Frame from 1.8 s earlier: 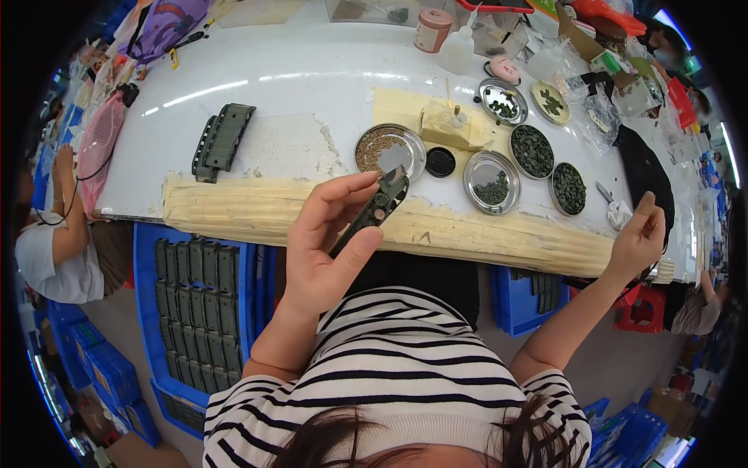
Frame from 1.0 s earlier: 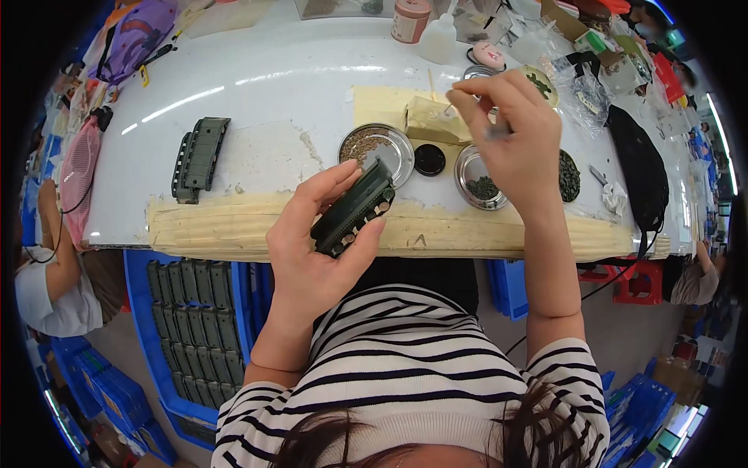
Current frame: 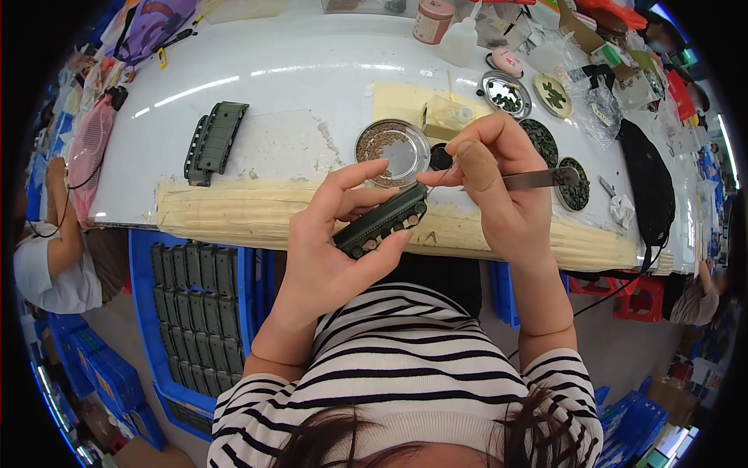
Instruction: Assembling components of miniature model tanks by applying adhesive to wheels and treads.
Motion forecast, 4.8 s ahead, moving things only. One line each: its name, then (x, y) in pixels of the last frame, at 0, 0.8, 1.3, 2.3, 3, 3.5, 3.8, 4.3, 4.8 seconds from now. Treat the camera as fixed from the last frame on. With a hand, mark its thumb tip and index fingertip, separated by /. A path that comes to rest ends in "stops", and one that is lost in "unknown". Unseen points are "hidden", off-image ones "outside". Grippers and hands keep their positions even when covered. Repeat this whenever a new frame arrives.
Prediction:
green model tank hull: (381, 221) (385, 198) (304, 184) (280, 149) stops
green model tank hull: (221, 137) (221, 137) (221, 137) (220, 129) (420, 236) (382, 207) (401, 217) (405, 214) (417, 217)
metal tweezers: (538, 179) (492, 131) (518, 123) (590, 230) (502, 270) (563, 192) (551, 182) (550, 179) (567, 209)
thin glue applicator stick: (444, 177) (459, 108) (472, 99) stops
left hand: (401, 234)/(382, 165) (348, 201)/(387, 161) (330, 212)/(309, 152) (235, 137)/(201, 113) (391, 291)/(394, 160) (389, 209)/(390, 177) (407, 216)/(365, 151) (396, 212)/(411, 216) (406, 208)/(424, 217)
right hand: (466, 150)/(453, 148) (471, 100)/(476, 93) (488, 96)/(491, 85) (656, 264)/(563, 192) (416, 295)/(487, 270) (526, 178)/(525, 173) (519, 172)/(517, 169) (522, 168)/(515, 166) (529, 195)/(515, 186)

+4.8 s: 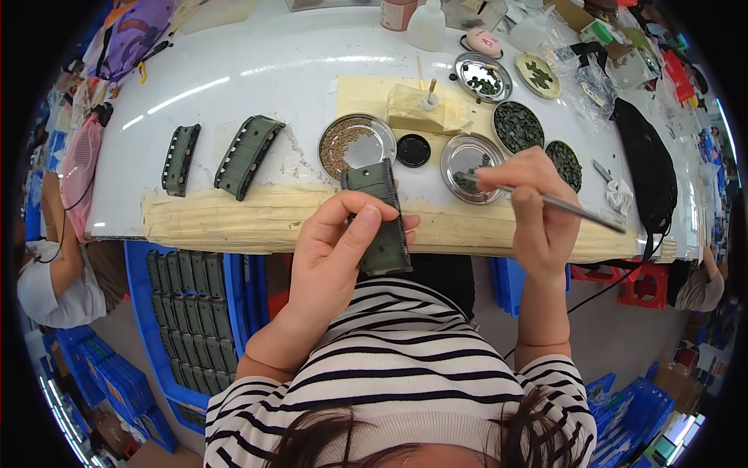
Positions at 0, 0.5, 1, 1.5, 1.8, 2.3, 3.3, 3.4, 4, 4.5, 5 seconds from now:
green model tank hull: (378, 218) (380, 234) (370, 224) (366, 225) (362, 224) (325, 209) (313, 206) stops
metal tweezers: (549, 200) (478, 272) (486, 225) (488, 231) (487, 236) (547, 160) (487, 158) (497, 161) (475, 213) (472, 216) (472, 233)
left hand: (368, 208)/(390, 216) (366, 197)/(390, 219) (369, 200)/(392, 223) (366, 199)/(393, 223) (366, 202)/(393, 211) (330, 216)/(328, 156) (309, 199)/(308, 166) (304, 199)/(308, 167) (306, 197)/(314, 166) stops
right hand: (504, 186)/(487, 177) (414, 257)/(406, 218) (447, 213)/(411, 212) (419, 230)/(410, 213) (422, 226)/(407, 214) (519, 139)/(488, 142) (443, 150)/(435, 145) (451, 147)/(441, 143) (413, 206)/(394, 198) (412, 208)/(393, 199) (407, 218)/(394, 206)

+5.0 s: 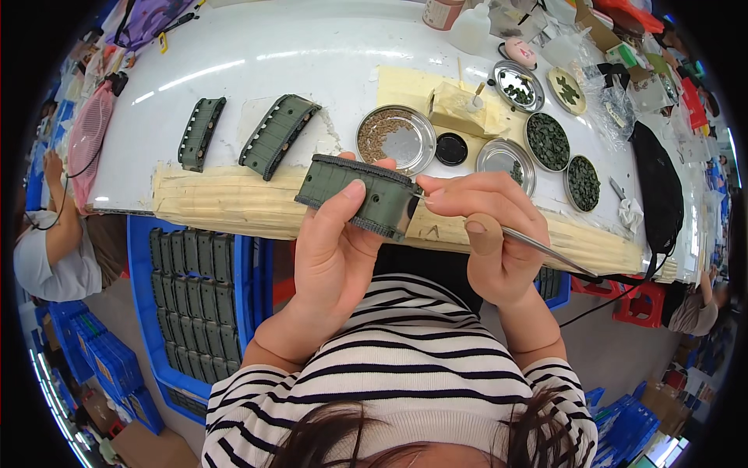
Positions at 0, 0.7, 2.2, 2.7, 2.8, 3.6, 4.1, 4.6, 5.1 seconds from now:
green model tank hull: (359, 197) (361, 200) (364, 202) (365, 202) (366, 203) (368, 204) (368, 204) (364, 205) (320, 195)
metal tweezers: (514, 235) (505, 260) (504, 280) (503, 281) (506, 281) (500, 283) (504, 276) (506, 269) (472, 159)
left hand: (350, 186)/(351, 155) (349, 193)/(353, 152) (354, 201)/(356, 151) (355, 200)/(356, 154) (356, 201)/(357, 154) (356, 201)/(359, 155) (358, 204)/(355, 157) (355, 202)/(351, 157) (311, 186)/(321, 150)
right hand: (453, 215)/(440, 202) (453, 243)/(441, 215) (458, 253)/(442, 230) (454, 259)/(439, 229) (459, 254)/(441, 227) (452, 269)/(441, 230) (472, 249)/(444, 222) (479, 248)/(444, 222) (423, 162)/(415, 156)

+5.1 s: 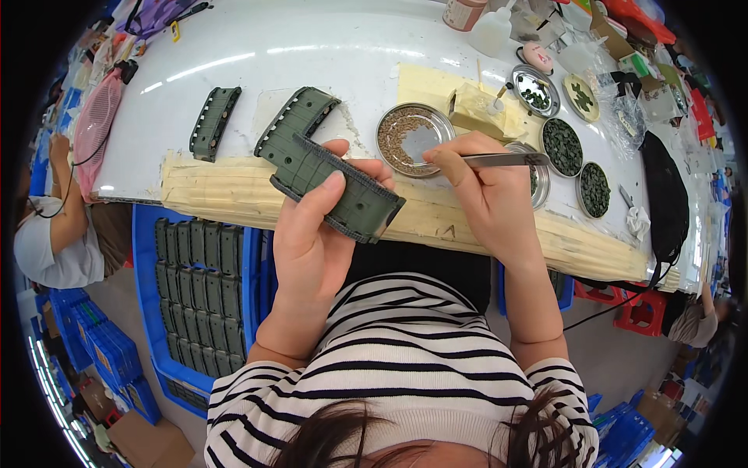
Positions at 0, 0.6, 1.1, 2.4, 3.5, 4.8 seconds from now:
green model tank hull: (339, 190) (346, 189) (364, 189) (409, 209) (400, 191) (380, 193)
metal tweezers: (491, 160) (473, 153) (496, 153) (509, 175) (516, 208) (541, 173)
left hand: (330, 180)/(340, 144) (341, 182)/(323, 129) (351, 171)/(370, 174) (378, 170)/(405, 199) (393, 179)/(413, 178) (385, 194)/(377, 131)
right hand: (443, 161)/(434, 155) (427, 152)/(422, 149) (442, 149)/(432, 144) (459, 169)/(435, 175) (458, 187)/(435, 182) (500, 155)/(493, 152)

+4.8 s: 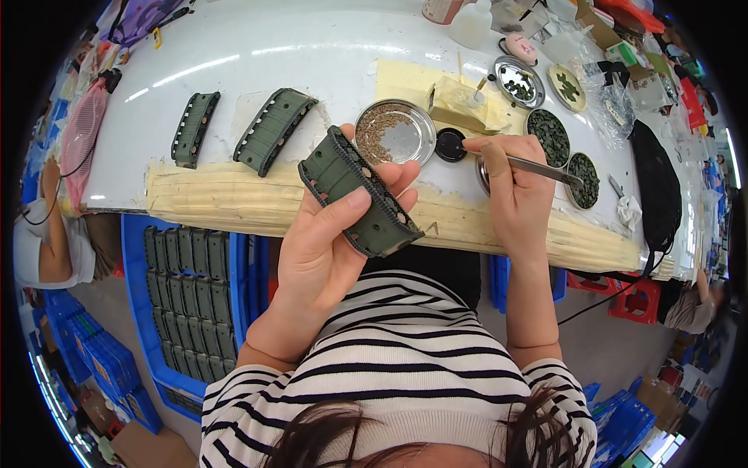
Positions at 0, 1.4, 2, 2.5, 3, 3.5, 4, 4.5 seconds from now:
green model tank hull: (359, 193) (362, 182) (360, 184) (363, 183) (368, 183) (379, 174) (372, 152) (377, 158)
metal tweezers: (526, 165) (505, 255) (502, 252) (492, 282) (492, 300) (561, 266) (531, 298) (568, 288)
left hand: (362, 194)/(355, 130) (350, 168)/(336, 130) (348, 169)/(335, 132) (353, 173)/(329, 133) (354, 172)/(336, 125) (301, 152)/(366, 129) (298, 139)/(392, 137) (305, 144)/(399, 139)
right hand: (482, 149)/(475, 145) (446, 241)/(427, 228) (439, 236)/(426, 222) (421, 263)/(417, 237) (417, 284)/(419, 245) (592, 293)/(520, 221) (537, 332)/(491, 231) (597, 310)/(541, 239)

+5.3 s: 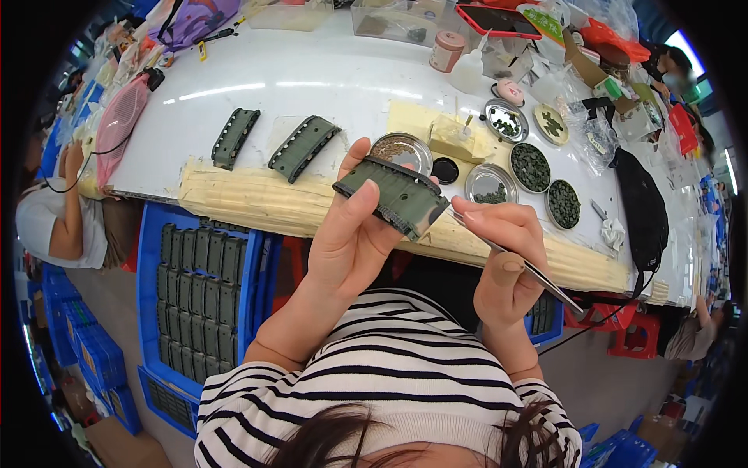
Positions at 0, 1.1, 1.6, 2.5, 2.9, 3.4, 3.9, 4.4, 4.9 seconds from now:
green model tank hull: (392, 195) (391, 192) (394, 192) (391, 187) (390, 185) (385, 171) (416, 218) (414, 242) (408, 226)
metal tweezers: (519, 262) (510, 236) (515, 239) (509, 253) (542, 224) (506, 231) (498, 236) (561, 203) (545, 193)
left hand: (360, 182)/(371, 141) (373, 180)/(371, 140) (379, 188)/(364, 138) unknown
right hand: (503, 257)/(470, 220) (469, 233)/(458, 204) (478, 233)/(462, 209) (478, 238)/(456, 218) (573, 243)/(506, 189) (497, 215)/(470, 200) (415, 254)/(483, 220) (537, 179)/(553, 181) (542, 171)/(543, 167)

